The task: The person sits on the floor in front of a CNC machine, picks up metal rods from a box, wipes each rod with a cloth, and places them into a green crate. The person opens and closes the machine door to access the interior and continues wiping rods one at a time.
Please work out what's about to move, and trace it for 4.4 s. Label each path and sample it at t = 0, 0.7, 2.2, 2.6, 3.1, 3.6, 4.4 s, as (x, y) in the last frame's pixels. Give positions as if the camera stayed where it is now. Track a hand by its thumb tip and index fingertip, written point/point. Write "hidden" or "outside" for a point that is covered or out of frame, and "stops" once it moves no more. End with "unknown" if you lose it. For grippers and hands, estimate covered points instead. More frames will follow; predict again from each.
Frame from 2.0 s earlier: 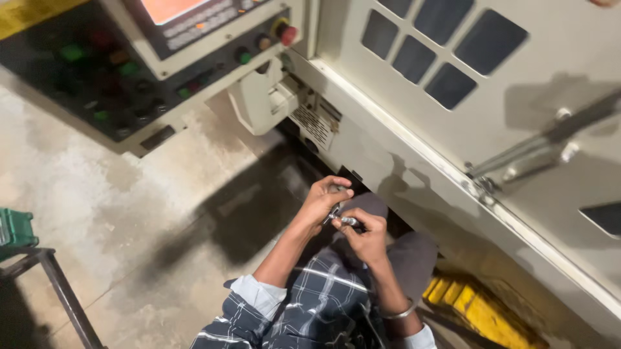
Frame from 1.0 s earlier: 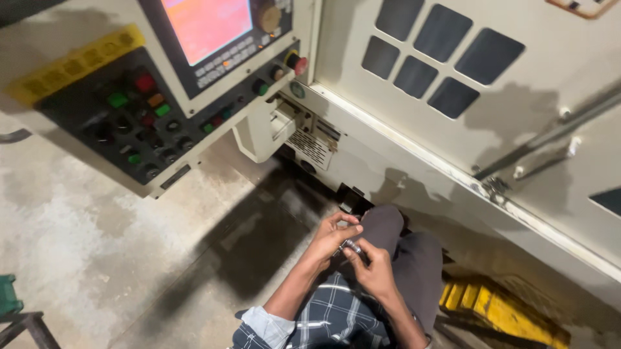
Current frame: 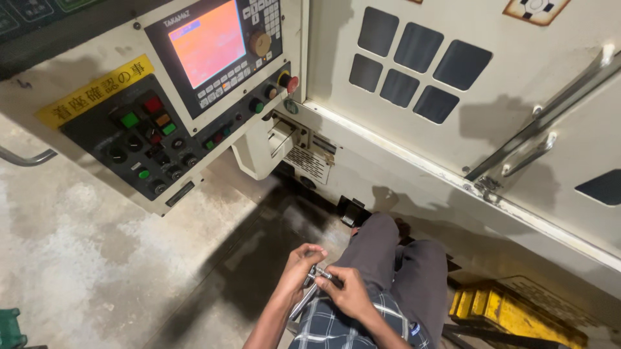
bunch of steel rods: (322, 275) (335, 268) (407, 281) (427, 271) (416, 257) (418, 262) (442, 268)
small flat metal snap gauge: (310, 275) hidden (401, 270) (380, 244) (394, 255) (404, 258) (421, 261)
left hand: (324, 253)/(321, 250) (337, 241)/(326, 233) (406, 249)/(410, 242) (389, 228)/(391, 224) (408, 241)/(409, 243) (418, 249)/(419, 244) (435, 250)/(436, 247)
right hand: (317, 279)/(325, 284) (330, 269)/(333, 274) (387, 277)/(405, 280) (414, 271)/(420, 279) (410, 259)/(418, 257) (409, 260)/(410, 261) (436, 261)/(433, 268)

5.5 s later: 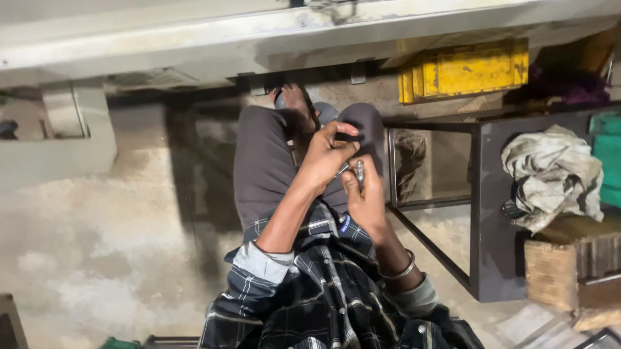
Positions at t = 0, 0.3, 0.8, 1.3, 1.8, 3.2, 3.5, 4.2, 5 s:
bunch of steel rods: (357, 173) (435, 208) (539, 258) outside hidden hidden hidden hidden hidden
small flat metal snap gauge: (342, 169) (375, 164) (504, 180) hidden hidden (497, 201) stops
dirty white cloth: (551, 176) (551, 176) (551, 176) (551, 176) (551, 176) hidden (590, 266) (245, 152) (307, 136)
left hand: (351, 146)/(350, 134) (383, 144)/(384, 141) (498, 190)/(508, 163) (303, 153)/(301, 146) (299, 180)/(298, 174) (279, 190)/(284, 183) (347, 189)/(368, 169) (207, 148)/(222, 126) (283, 225)/(299, 196)
right hand: (345, 171)/(347, 173) (446, 197)/(434, 190) (542, 252)/(552, 239) outside outside unknown

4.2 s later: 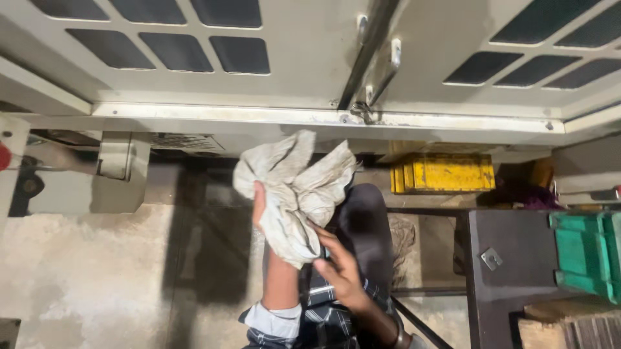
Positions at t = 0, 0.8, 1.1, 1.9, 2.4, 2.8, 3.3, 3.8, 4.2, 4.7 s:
dirty white cloth: (294, 194) (344, 189) (319, 201) (331, 215) (291, 201) (258, 206) (298, 222) (286, 272) (288, 297) (338, 241)
left hand: (265, 187)/(276, 173) (330, 249)/(339, 230) (317, 226)/(329, 224) (278, 212)/(303, 201) (271, 202)/(292, 185) (250, 204)/(255, 193) (309, 235)/(300, 211) (301, 267)/(311, 240) (298, 315)/(309, 289) (348, 264)/(328, 229)
right hand: (316, 263)/(313, 228) (351, 206)/(350, 194) (346, 225)/(344, 206) (328, 208)/(334, 173) (272, 229)/(285, 197) (261, 239)/(266, 234) (294, 222)/(294, 196) (304, 293)/(259, 255) (315, 321)/(256, 272) (357, 266)/(341, 234)

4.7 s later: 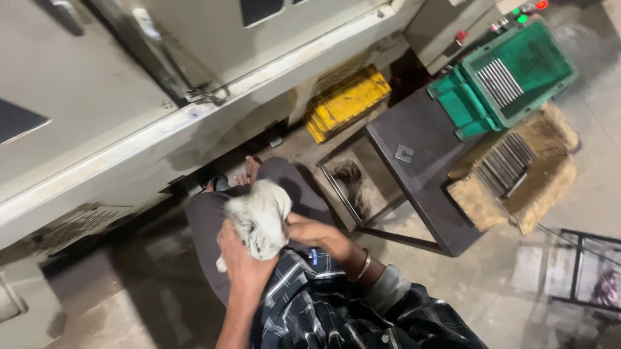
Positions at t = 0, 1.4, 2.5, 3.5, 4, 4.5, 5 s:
dirty white cloth: (258, 218) (426, 138) stops
left hand: (279, 231)/(243, 214) (247, 202)/(246, 201) (71, 9)/outside outside (192, 35)/outside (170, 27)/outside (165, 30)/outside
right hand: (282, 229)/(260, 210) (341, 156)/(342, 147) (166, 75)/(180, 69) (166, 74)/(170, 61) (170, 78)/(182, 65) (169, 78)/(177, 57) (166, 75)/(169, 58)

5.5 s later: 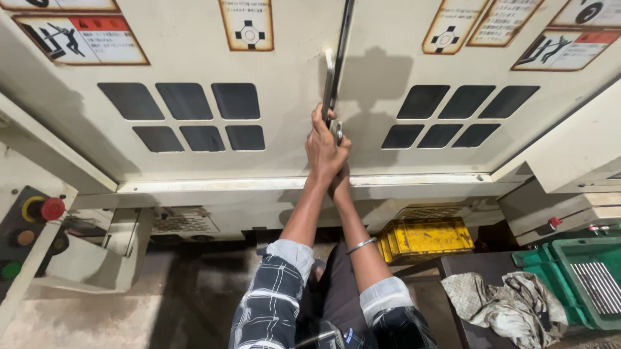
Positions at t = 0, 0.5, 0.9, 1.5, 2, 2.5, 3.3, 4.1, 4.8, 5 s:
left hand: (342, 137)/(319, 103) (342, 138)/(318, 103) (342, 137)/(319, 103) (342, 137)/(320, 103) (341, 138)/(320, 104) (341, 141)/(318, 106) (333, 135)/(326, 104) (338, 86)/(320, 71) (330, 73)/(336, 94) (329, 73)/(336, 93)
right hand: (322, 156)/(326, 148) (320, 157)/(323, 153) (322, 155)/(326, 147) (321, 161)/(327, 150) (321, 165)/(328, 152) (319, 165)/(328, 152) (330, 159)/(326, 146) (342, 126)/(333, 137) (345, 129)/(339, 146) (344, 131)/(337, 146)

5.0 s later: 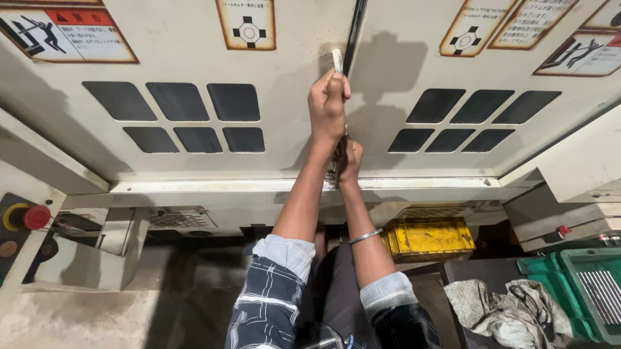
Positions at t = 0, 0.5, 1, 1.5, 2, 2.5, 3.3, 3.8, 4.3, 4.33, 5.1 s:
left hand: (336, 73)/(343, 95) (334, 73)/(343, 95) (343, 85)/(345, 96) (343, 96)/(340, 102) (343, 96)/(341, 102) unknown
right hand: (349, 133)/(341, 148) (345, 131)/(336, 147) (346, 130)/(337, 147) (337, 131)/(331, 139) stops

